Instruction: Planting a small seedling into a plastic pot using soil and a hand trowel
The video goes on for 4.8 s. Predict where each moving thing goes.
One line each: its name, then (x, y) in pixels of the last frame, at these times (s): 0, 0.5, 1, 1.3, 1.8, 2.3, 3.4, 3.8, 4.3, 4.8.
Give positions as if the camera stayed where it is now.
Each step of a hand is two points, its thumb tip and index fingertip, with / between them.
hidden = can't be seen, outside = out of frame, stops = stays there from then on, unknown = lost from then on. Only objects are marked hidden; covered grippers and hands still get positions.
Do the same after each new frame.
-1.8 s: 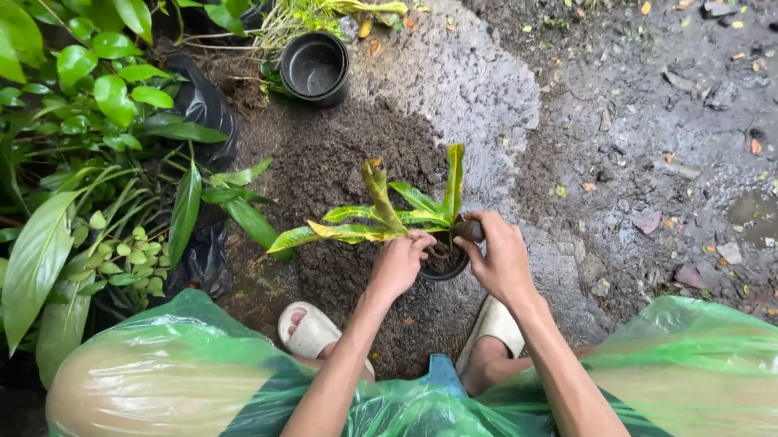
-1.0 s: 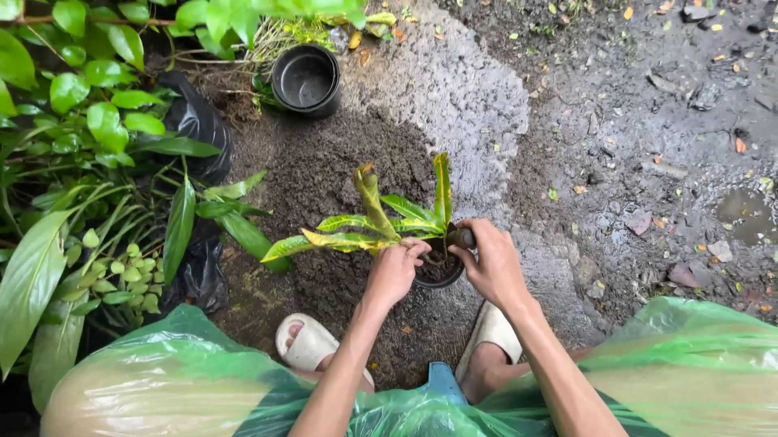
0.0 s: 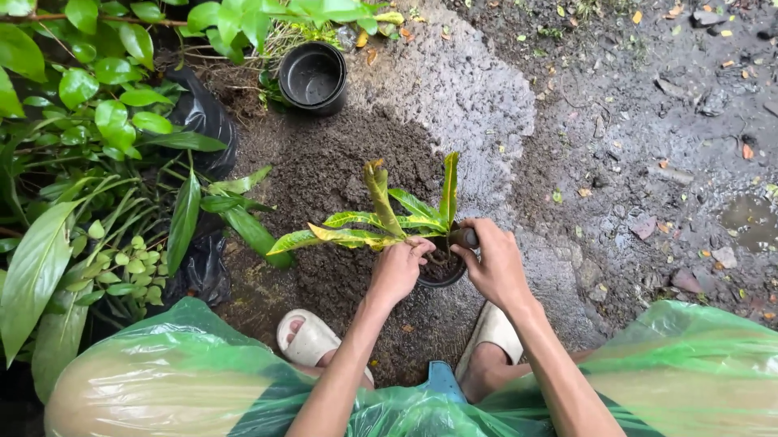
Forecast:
right hand: (452, 249)/(460, 226) (451, 248)/(460, 224) (455, 247)/(461, 224) (455, 248)/(461, 224) (463, 246)/(460, 225) (463, 245)/(460, 226) (453, 239)/(467, 224) stops

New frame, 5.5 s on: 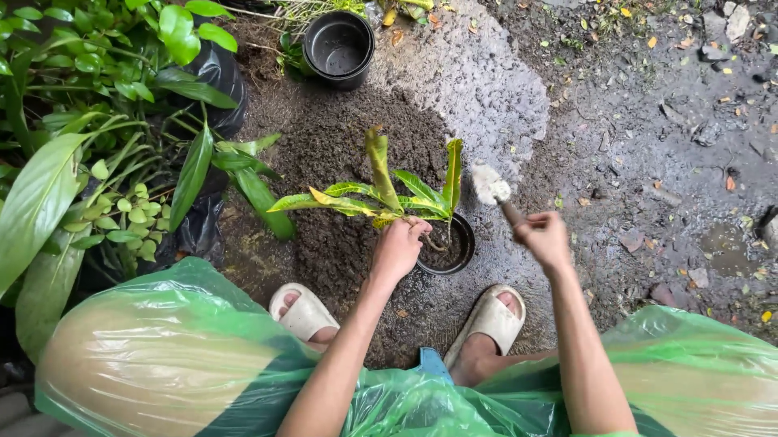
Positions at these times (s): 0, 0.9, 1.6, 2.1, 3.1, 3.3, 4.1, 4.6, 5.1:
hand trowel with wooden handle: (504, 204) (495, 200) (498, 201) (523, 257) (458, 259) (470, 253) (460, 255) (456, 251) (446, 255)
seedling with yellow-green leaves: (394, 205) (396, 215) (385, 213) (386, 198) (391, 213) (385, 213) stops
left hand: (422, 227)/(434, 233) (421, 228)/(432, 237) (411, 231)/(422, 238) (412, 218)/(421, 221) (420, 228)/(432, 232) stops
right hand: (514, 224)/(526, 218) (500, 226)/(506, 214) (515, 226)/(516, 212) (560, 275)/(551, 264) (454, 258)/(459, 251) (468, 253)/(470, 248) (453, 253)/(459, 250) (450, 250)/(456, 248) (442, 253)/(448, 248)

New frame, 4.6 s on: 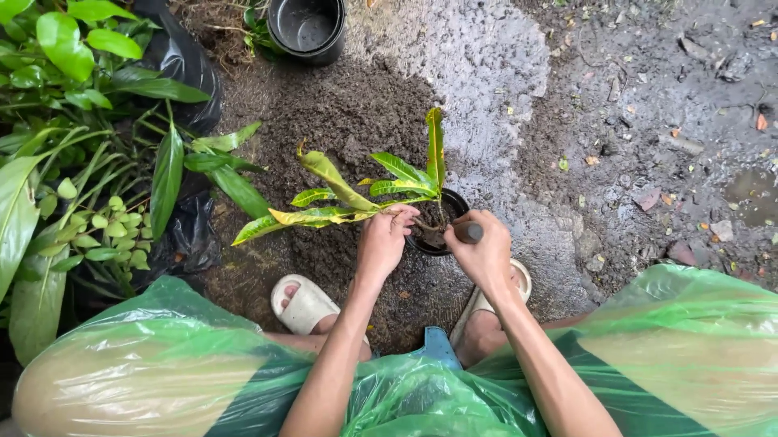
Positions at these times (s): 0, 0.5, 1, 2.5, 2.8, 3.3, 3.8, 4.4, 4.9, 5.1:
hand trowel with wooden handle: (456, 232) (446, 236) stops
right hand: (449, 231)/(456, 228) (441, 234)/(447, 229) stops

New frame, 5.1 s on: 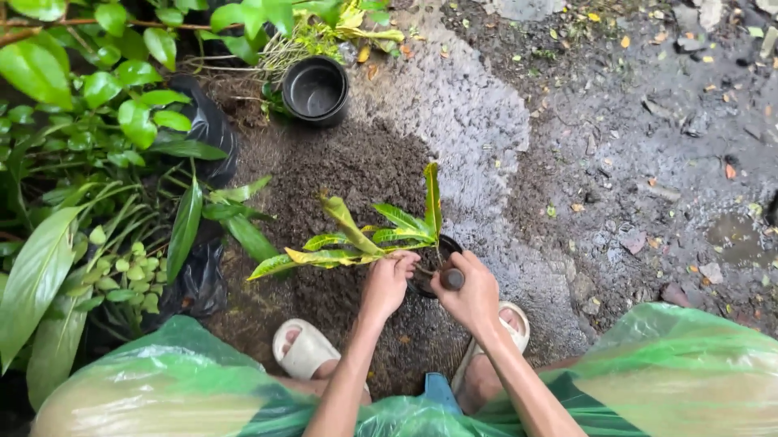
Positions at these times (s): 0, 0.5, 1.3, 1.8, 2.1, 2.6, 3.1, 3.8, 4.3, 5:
hand trowel with wooden handle: (446, 278) (443, 278) (446, 276) (451, 260) (452, 261) (450, 257) (449, 258) (446, 262) (453, 258) (447, 261)
right hand: (438, 278)/(448, 278) (437, 280)/(445, 278) (439, 281)/(446, 269) (438, 267)/(451, 251) (440, 268)/(451, 250) (436, 262)/(448, 249) (437, 267)/(447, 250) (433, 269)/(442, 253) (441, 266)/(449, 250) (441, 266)/(443, 247)

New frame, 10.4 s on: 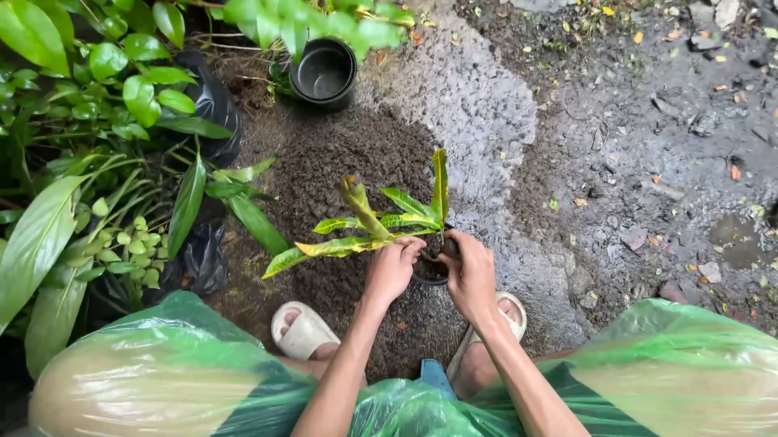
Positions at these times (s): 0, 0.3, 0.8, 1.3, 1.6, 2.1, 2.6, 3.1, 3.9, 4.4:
hand trowel with wooden handle: (450, 249) (451, 248) (445, 251) (442, 253) (440, 254) (444, 250) (448, 246) (447, 250) (459, 250) (510, 247)
right hand: (439, 256)/(443, 236) (444, 254)/(444, 234) (439, 259)/(436, 240) (441, 259)/(433, 239) (442, 259)/(429, 243) (446, 258)/(435, 238) (441, 254)/(446, 228) (434, 259)/(441, 237) (443, 247)/(460, 236) (584, 215)/(581, 226)

